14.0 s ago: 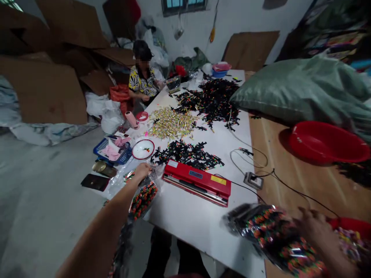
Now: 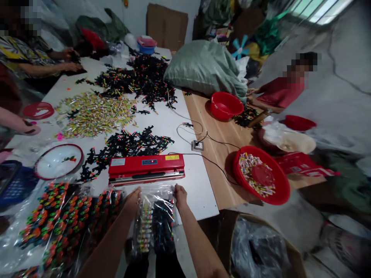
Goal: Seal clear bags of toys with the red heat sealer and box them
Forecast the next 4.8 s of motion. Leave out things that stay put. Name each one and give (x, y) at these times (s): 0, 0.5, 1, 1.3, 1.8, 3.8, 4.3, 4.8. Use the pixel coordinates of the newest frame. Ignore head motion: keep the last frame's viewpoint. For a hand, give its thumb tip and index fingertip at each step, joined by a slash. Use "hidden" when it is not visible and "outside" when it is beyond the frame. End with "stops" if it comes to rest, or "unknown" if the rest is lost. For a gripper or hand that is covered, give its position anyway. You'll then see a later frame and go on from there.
clear bag of toys: (155, 222) (156, 204) (153, 199) (150, 202) (151, 200) hidden hidden hidden
red heat sealer: (147, 168) (147, 168) (147, 168) (147, 168) (149, 167) (143, 175) stops

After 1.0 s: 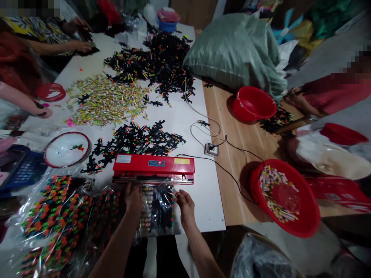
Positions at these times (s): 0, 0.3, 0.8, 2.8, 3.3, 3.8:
red heat sealer: (154, 168) (154, 168) (155, 169) (148, 178) stops
left hand: (138, 183)/(136, 181) (144, 186)/(141, 182) (148, 171)/(148, 173) outside unknown
right hand: (181, 192)/(180, 190) (163, 190)/(158, 177) (161, 191)/(157, 180) unknown

